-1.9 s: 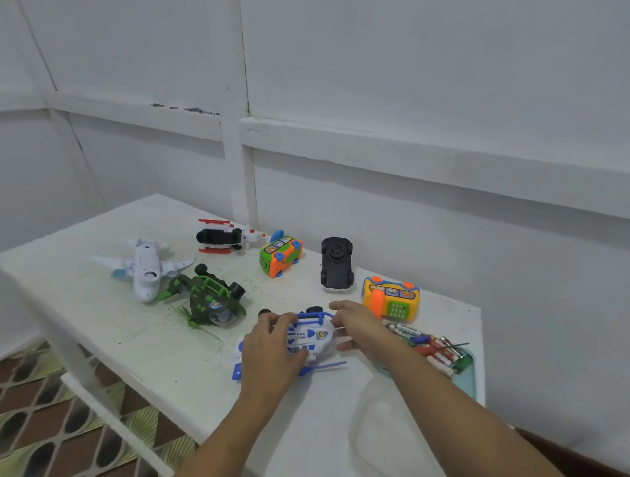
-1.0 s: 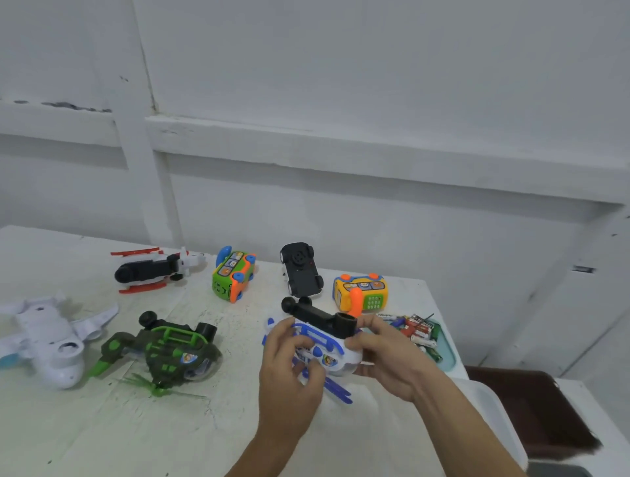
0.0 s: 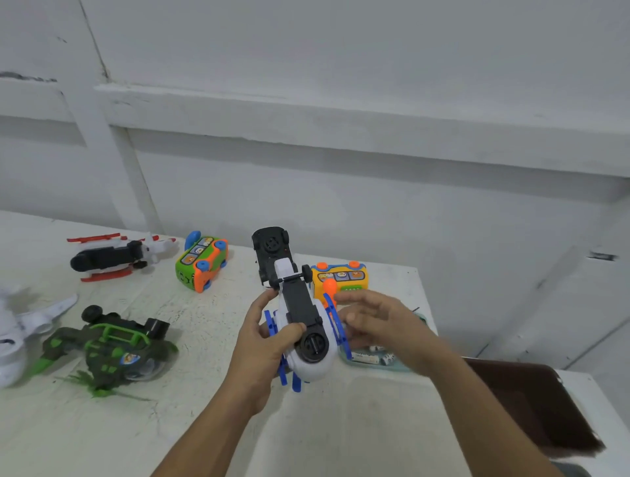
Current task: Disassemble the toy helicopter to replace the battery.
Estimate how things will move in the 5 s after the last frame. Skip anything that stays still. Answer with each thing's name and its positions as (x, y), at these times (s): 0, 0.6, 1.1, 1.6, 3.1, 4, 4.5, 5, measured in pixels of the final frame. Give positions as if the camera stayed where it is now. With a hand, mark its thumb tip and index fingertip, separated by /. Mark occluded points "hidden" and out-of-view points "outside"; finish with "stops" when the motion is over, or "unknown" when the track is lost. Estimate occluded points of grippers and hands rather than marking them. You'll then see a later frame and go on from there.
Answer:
white and blue toy helicopter: (303, 323) (308, 331) (303, 335) (296, 336) (294, 345) (295, 347) (302, 343) (300, 336)
red-handled screwdriver: (383, 329) (375, 335) (378, 245) (329, 246) (309, 255) (317, 253) (316, 245) (310, 241)
right hand: (343, 319)/(334, 300) (380, 335)/(370, 333) (380, 239)/(383, 222) (328, 245)/(325, 208) (295, 257)/(291, 223) (318, 251)/(301, 204) (303, 250)/(295, 202) (299, 246)/(288, 203)

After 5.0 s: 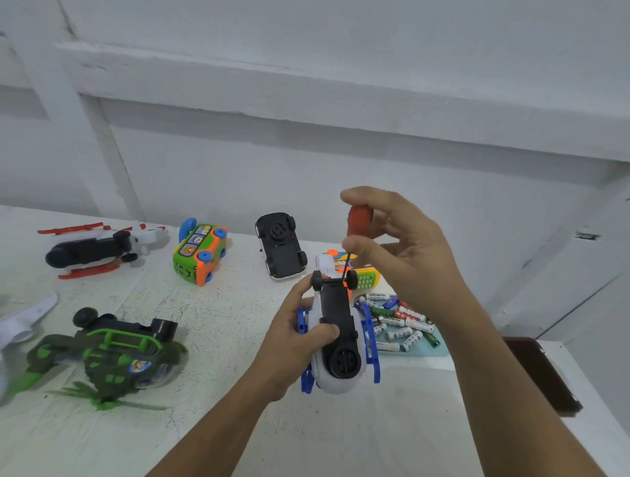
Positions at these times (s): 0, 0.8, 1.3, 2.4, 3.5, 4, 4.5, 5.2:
white and blue toy helicopter: (336, 332) (334, 328) (331, 327) (335, 337) (365, 386) (370, 380) (388, 369) (406, 371)
red-handled screwdriver: (355, 232) (394, 226) (383, 236) (411, 257) (506, 317) (515, 340) (509, 357) (527, 418)
white AA battery: hidden hidden hidden (339, 312) (398, 358) (443, 396) stops
white AA battery: hidden hidden hidden (328, 307) hidden (409, 371) (423, 353) (448, 358)
left hand: (335, 316)/(318, 274) (333, 310)/(315, 268) (330, 312)/(317, 263) (328, 311)/(320, 272) (394, 360)/(402, 306) (400, 354)/(403, 303) (387, 332)/(389, 284) (413, 336)/(409, 288)
right hand: (345, 238)/(342, 190) (366, 246)/(406, 187) (355, 257)/(389, 209) (381, 272)/(419, 220) (457, 329)/(524, 276) (478, 344)/(543, 303) (455, 357)/(550, 337) (484, 396)/(524, 375)

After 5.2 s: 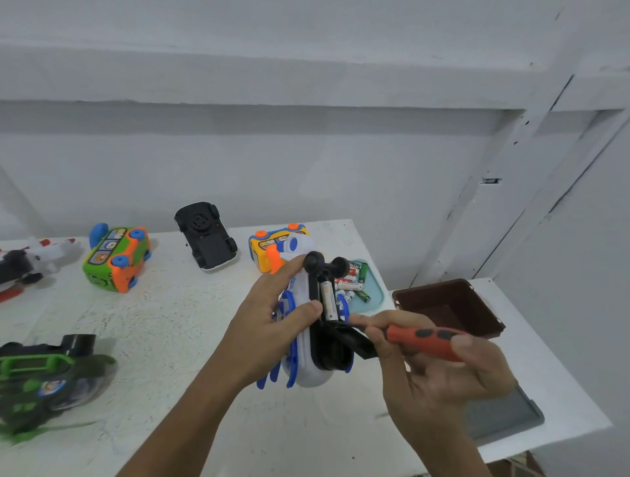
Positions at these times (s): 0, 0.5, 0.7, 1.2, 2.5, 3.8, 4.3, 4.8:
white and blue toy helicopter: (315, 325) (318, 338) (314, 338) (317, 338) (326, 335) (236, 306) (211, 325) (212, 329)
red-handled screwdriver: (408, 337) (404, 305) (392, 320) (416, 272) (439, 260) (293, 261) (250, 307) (244, 304)
white AA battery: (329, 301) (337, 321) (342, 319) (376, 373) stops
left hand: (319, 292)/(309, 249) (332, 317)/(329, 266) (330, 311)/(328, 272) (321, 299)/(316, 262) (325, 299)/(335, 258) (211, 286)/(214, 248) (191, 317)/(180, 275) (195, 335)/(186, 281)
right hand: (371, 328)/(409, 303) (363, 312)/(419, 273) (362, 315)/(415, 292) (371, 274)/(438, 242) (395, 275)/(447, 229) (286, 281)/(290, 233) (265, 322)/(256, 293) (336, 274)/(339, 270)

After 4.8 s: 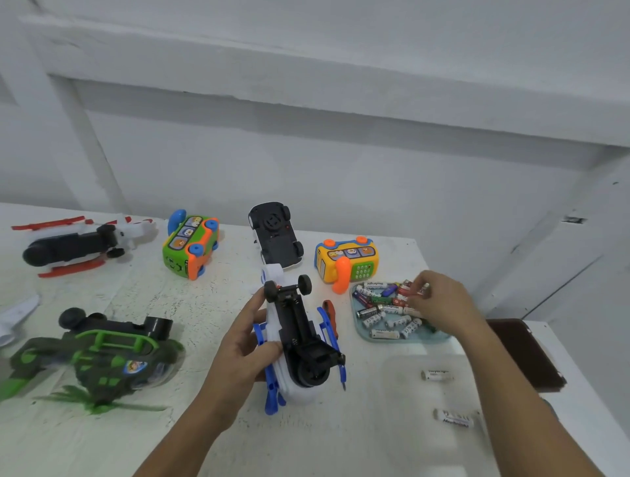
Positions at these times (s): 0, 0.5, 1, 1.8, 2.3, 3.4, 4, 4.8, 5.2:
white and blue toy helicopter: (294, 340) (301, 348) (306, 353) (300, 330) (300, 326) (327, 329) (336, 330) (339, 325) (341, 329)
white AA battery: hidden (412, 298) (312, 313) (305, 309) (302, 302) (324, 318) (330, 320) (333, 309) (335, 313)
left hand: (278, 343)/(274, 285) (285, 350)/(278, 290) (295, 359)/(281, 293) (291, 338)/(279, 276) (290, 336)/(278, 272) (315, 335)/(309, 276) (318, 337)/(311, 276) (321, 330)/(314, 276) (330, 336)/(315, 277)
right hand: (409, 299)/(412, 295) (423, 298)/(420, 298) (311, 303)/(318, 293) (304, 300)/(303, 299) (303, 292)/(303, 295) (314, 302)/(321, 275) (318, 301)/(324, 275) (389, 312)/(391, 309) (390, 316)/(387, 312)

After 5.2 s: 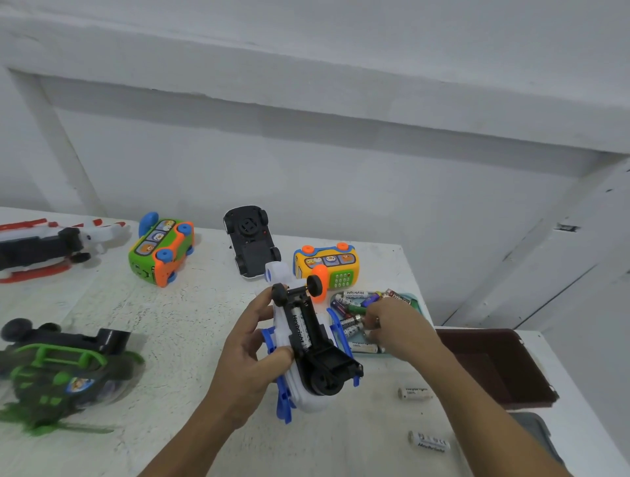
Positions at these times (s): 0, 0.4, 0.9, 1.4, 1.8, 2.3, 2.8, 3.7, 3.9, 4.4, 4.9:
white and blue toy helicopter: (307, 346) (310, 347) (294, 343) (302, 345) (304, 342) (304, 345) (304, 342) (295, 341) (294, 341) (270, 331) (254, 357)
white AA battery: hidden (337, 289) (296, 325) (302, 325) (298, 322) (298, 326) (299, 327) (295, 326) (294, 325) (264, 317) hidden
white AA battery: hidden hidden hidden hidden hidden hidden (327, 306) (305, 324) (303, 322) (274, 314) (248, 329)
left hand: (293, 355)/(283, 289) (300, 356)/(287, 291) (290, 353)/(276, 288) (298, 350)/(284, 288) (291, 344)/(280, 287) (290, 348)/(279, 289) (293, 349)/(280, 290) (291, 349)/(271, 289) (288, 348)/(271, 288) (257, 341)/(244, 283) (238, 362)/(224, 297)
right hand: (368, 329)/(366, 325) (338, 278)/(340, 279) (302, 308)/(291, 303) (308, 318)/(308, 302) (369, 305)/(373, 300) (361, 347)/(356, 340) (325, 308)/(337, 295) (303, 330)/(309, 324) (300, 329)/(310, 321) (308, 317)/(300, 296) (266, 328)/(254, 302)

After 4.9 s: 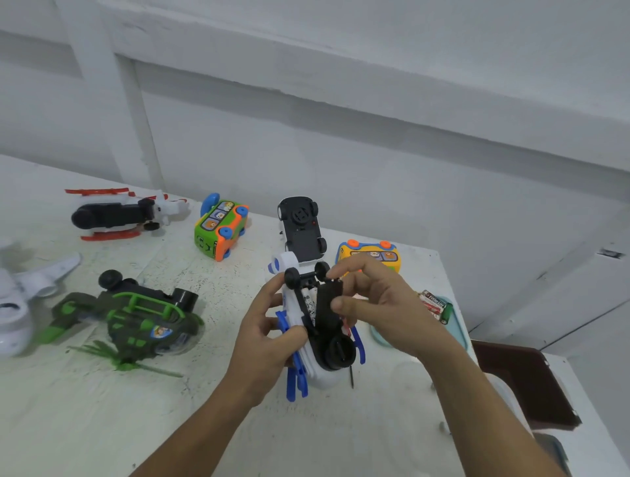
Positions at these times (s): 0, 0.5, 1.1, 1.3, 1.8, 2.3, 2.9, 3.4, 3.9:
white and blue toy helicopter: (315, 328) (305, 336) (308, 344) (308, 345) (305, 338) (313, 338) (319, 341) stops
red-handled screwdriver: (351, 377) (351, 377) (351, 377) (352, 361) (356, 307) (362, 210) (351, 228) (352, 237) (353, 236)
left hand: (301, 330)/(292, 272) (293, 341)/(284, 279) (308, 336)/(294, 279) (304, 335)/(295, 283) (304, 327)/(296, 280) (315, 319)/(301, 278) (313, 315)/(298, 276) (316, 315)/(301, 278) (317, 315)/(304, 276)
right hand: (332, 303)/(327, 277) (307, 302)/(299, 281) (309, 316)/(318, 270) (319, 302)/(322, 278) (349, 327)/(342, 308) (352, 219)/(379, 171) (337, 238)/(360, 200) (348, 216)/(368, 219) (350, 215)/(369, 219)

